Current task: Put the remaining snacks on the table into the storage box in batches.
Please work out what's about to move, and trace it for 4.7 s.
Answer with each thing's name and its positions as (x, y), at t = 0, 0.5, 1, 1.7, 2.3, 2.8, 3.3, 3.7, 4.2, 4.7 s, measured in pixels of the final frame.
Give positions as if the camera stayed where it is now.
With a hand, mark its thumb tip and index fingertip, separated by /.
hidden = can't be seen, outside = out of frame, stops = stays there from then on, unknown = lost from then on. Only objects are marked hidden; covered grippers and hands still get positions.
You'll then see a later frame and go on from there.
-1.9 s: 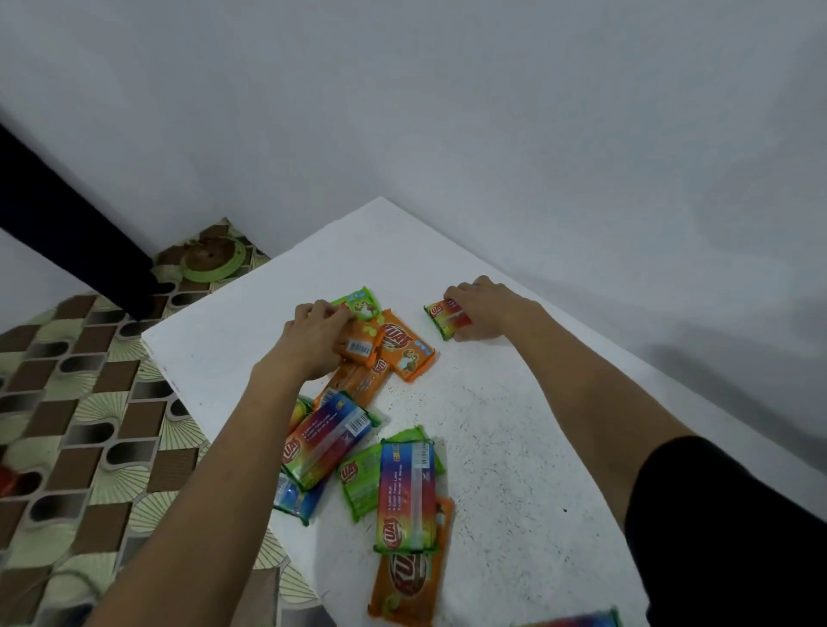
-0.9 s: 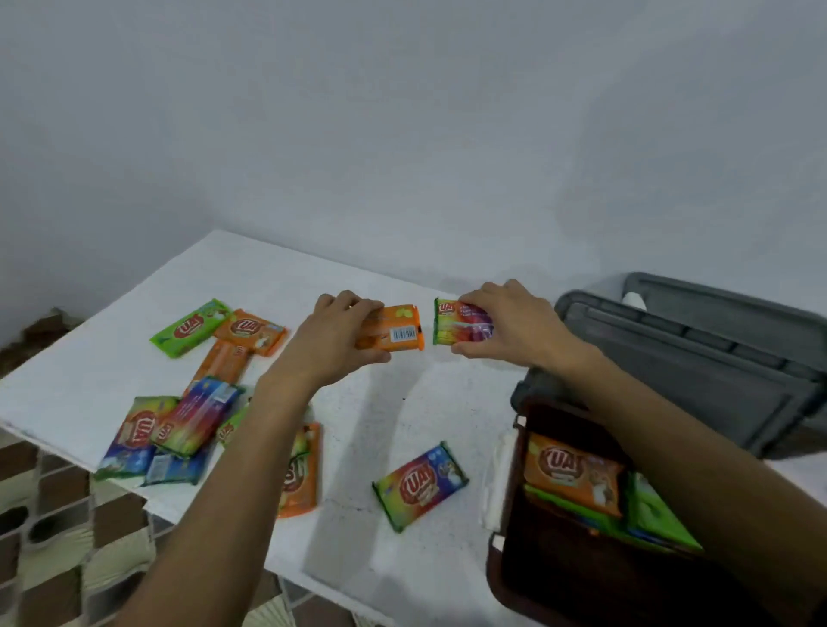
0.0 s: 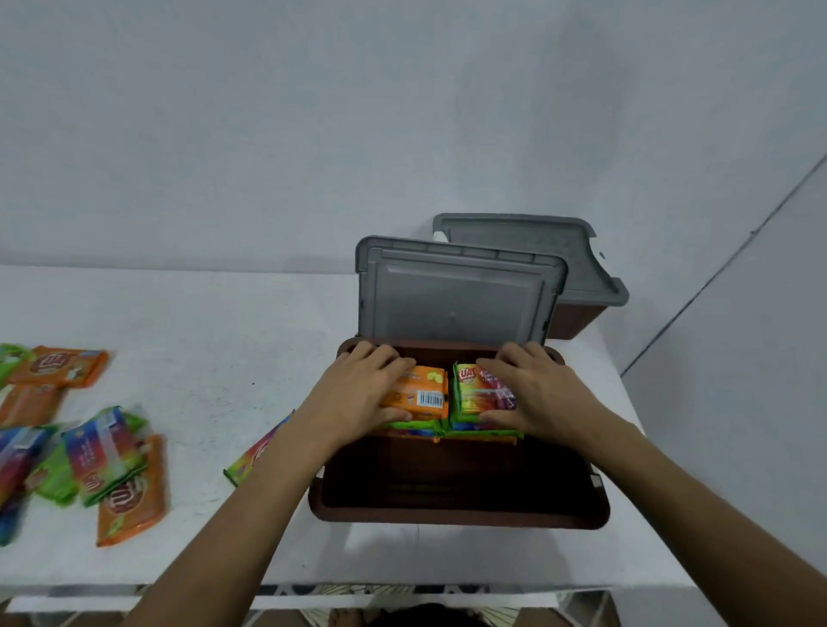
rainbow snack packet: (13, 459) (13, 459) (13, 459) (13, 459) outside (47, 440) (212, 374) (353, 396) (412, 460) (410, 468)
rainbow snack packet: (102, 454) (102, 454) (102, 454) (102, 454) (89, 456) (134, 422) (295, 358) (450, 393) (497, 462) (480, 467)
left hand: (417, 408)/(417, 348) (412, 412)/(409, 357) (390, 391)/(382, 346) (70, 434)/(51, 410) (15, 476)/outside (56, 459)/(27, 418) (207, 402)/(204, 339) (347, 427)/(362, 359) (413, 483)/(440, 430) (407, 473)/(432, 441)
right hand: (473, 414)/(472, 351) (474, 413)/(476, 361) (424, 389)/(424, 340) (131, 395)/(124, 349) (47, 486)/(85, 421) (110, 451)/(131, 403) (286, 387)/(276, 339) (448, 428)/(427, 373) (501, 488)/(478, 443) (487, 487)/(463, 452)

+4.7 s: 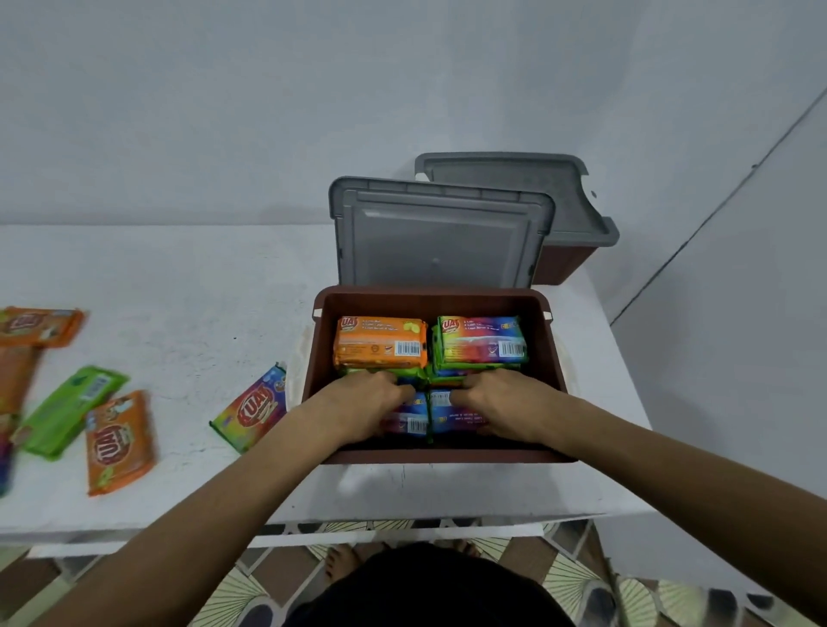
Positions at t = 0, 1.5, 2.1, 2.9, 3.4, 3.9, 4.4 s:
orange snack packet: (119, 442) (119, 442) (116, 424) (170, 377) (260, 322) (389, 384) (398, 408)
rainbow snack packet: (252, 407) (252, 407) (246, 416) (228, 360) (343, 314) (473, 375) (469, 405)
left hand: (391, 418)/(416, 387) (219, 380)/(224, 354) (142, 422)/(95, 411) (191, 394)/(168, 354) (277, 349)/(272, 284) (394, 411)/(423, 352) (390, 418)/(424, 380)
right hand: (470, 429)/(448, 397) (256, 374)/(240, 334) (269, 430)/(219, 395) (229, 388)/(204, 340) (329, 350)/(313, 283) (460, 403)/(443, 340) (468, 426)/(457, 380)

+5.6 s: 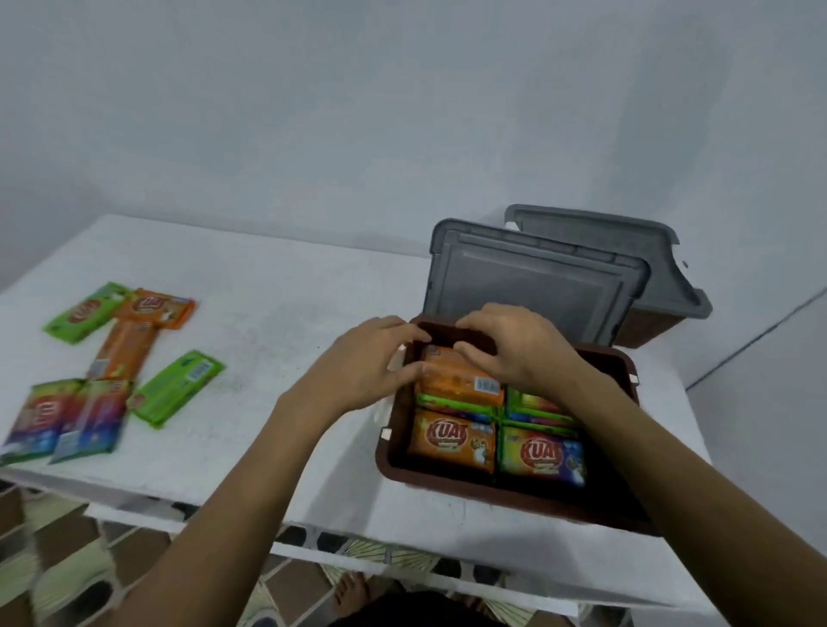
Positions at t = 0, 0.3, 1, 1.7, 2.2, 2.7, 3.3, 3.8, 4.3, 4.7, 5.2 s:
orange snack packet: (123, 350) (123, 350) (134, 339) (151, 326) (241, 308) (393, 338) (463, 436) stops
orange snack packet: (156, 308) (156, 308) (150, 305) (189, 292) (308, 284) (477, 338) (549, 449) stops
left hand: (427, 362)/(430, 333) (283, 324)/(280, 309) (139, 343)/(105, 338) (153, 336)/(119, 316) (234, 328)/(221, 282) (388, 366)/(398, 306) (473, 456)/(496, 400) (461, 453)/(485, 409) (476, 422)/(485, 381) (360, 354)/(359, 333) (139, 397)/(127, 380)
right hand: (456, 343)/(454, 323) (343, 302)/(341, 273) (159, 320)/(168, 298) (199, 301)/(198, 274) (318, 299)/(311, 256) (494, 368)/(486, 311) (571, 473)/(549, 412) (560, 473)/(535, 423) (533, 426)/(525, 399) (398, 340)/(393, 316) (200, 367)/(181, 326)

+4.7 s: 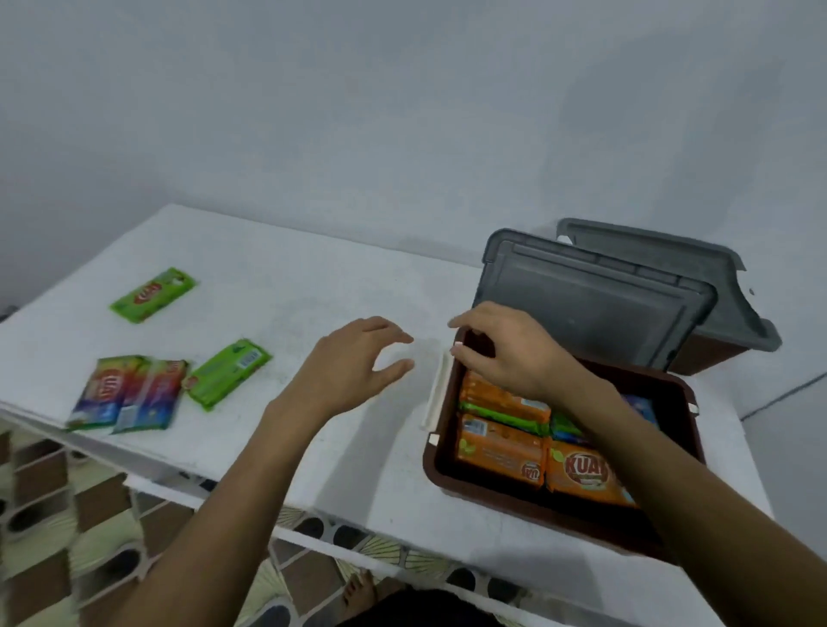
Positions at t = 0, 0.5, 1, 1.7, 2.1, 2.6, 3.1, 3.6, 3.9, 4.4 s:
rainbow snack packet: (151, 394) (151, 394) (150, 384) (228, 366) (343, 321) (491, 370) (512, 446) (513, 449) (503, 445) (503, 445)
green snack packet: (226, 372) (226, 372) (217, 376) (283, 355) (408, 326) (583, 390) (601, 470) stops
left hand: (412, 358)/(411, 337) (195, 379)/(184, 362) (175, 393)/(148, 378) (242, 385)/(221, 352) (350, 348)/(346, 299) (491, 402)/(514, 339) (513, 468)/(549, 422) (528, 470)/(544, 423) (496, 392)/(500, 359) (269, 329)/(261, 312)
right hand: (452, 347)/(447, 323) (254, 356)/(238, 315) (237, 380)/(215, 347) (294, 370)/(292, 334) (412, 353)/(418, 311) (582, 424)/(585, 368) (607, 496)/(603, 430) (592, 483)/(588, 426) (547, 387)/(548, 360) (324, 293)/(317, 259)

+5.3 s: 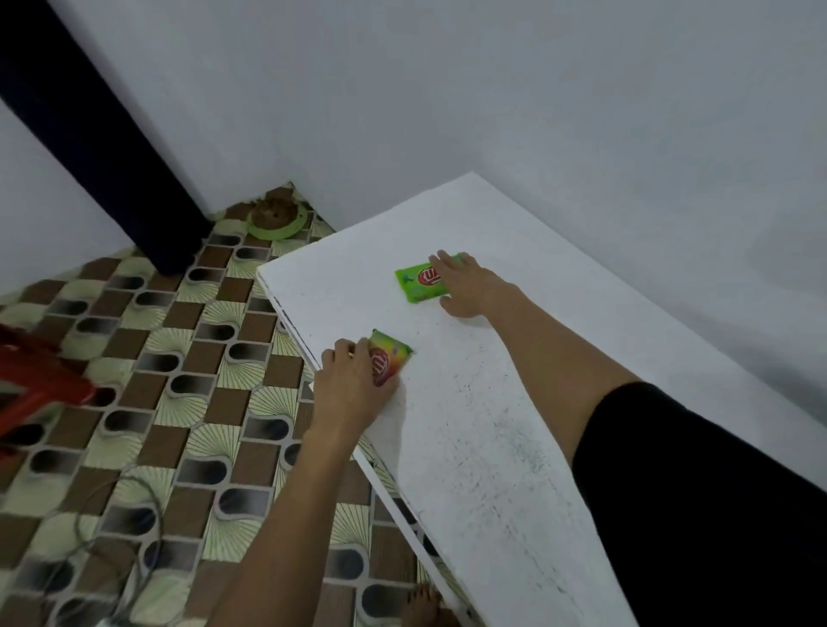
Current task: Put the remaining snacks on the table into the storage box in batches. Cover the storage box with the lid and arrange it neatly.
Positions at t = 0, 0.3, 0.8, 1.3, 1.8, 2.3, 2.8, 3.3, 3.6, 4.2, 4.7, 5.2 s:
rainbow snack packet: (381, 361) (383, 360) (447, 361) (697, 482) outside outside outside outside outside outside hidden hidden
green snack packet: (429, 278) (432, 283) (525, 324) outside outside outside outside outside outside outside hidden hidden
left hand: (398, 375)/(363, 339) (397, 373)/(365, 340) (462, 389)/(437, 337) (718, 546)/(732, 447) outside outside outside outside outside outside outside outside
right hand: (449, 298)/(437, 255) (444, 297)/(448, 269) (539, 356)/(546, 316) outside outside outside outside outside outside unknown

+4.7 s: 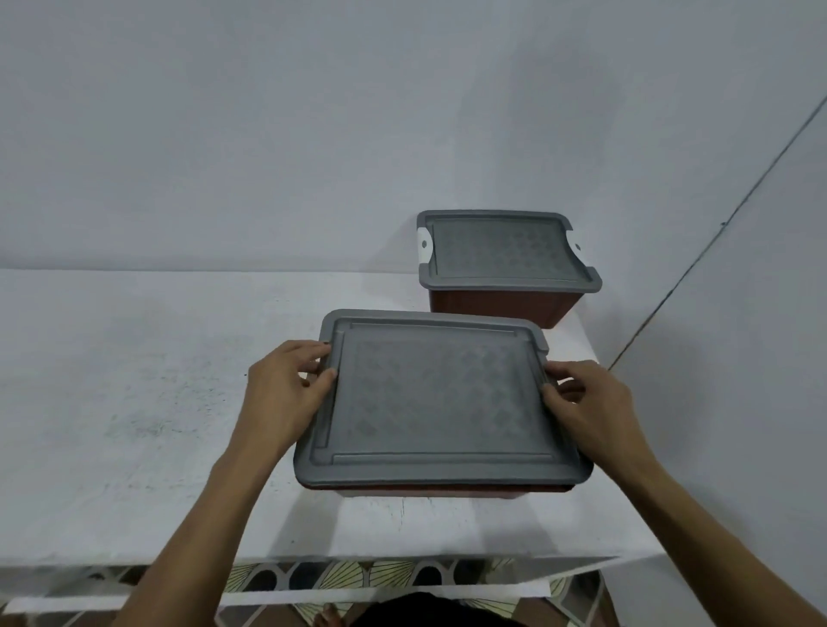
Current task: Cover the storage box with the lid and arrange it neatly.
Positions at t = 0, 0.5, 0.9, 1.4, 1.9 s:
gray plastic box lid: (438, 398) (433, 406) (435, 406) (433, 405) (508, 374)
brown plastic storage box: (439, 490) (439, 490) (439, 490) (436, 495) (511, 459)
left hand: (331, 367)/(330, 346) (330, 373)/(316, 364) (349, 376)/(313, 343) (327, 371)/(329, 357) (413, 353)/(400, 326)
right hand: (543, 383)/(542, 363) (538, 392)/(550, 364) (540, 392)/(549, 371) (537, 387)/(539, 362) (601, 356)/(600, 335)

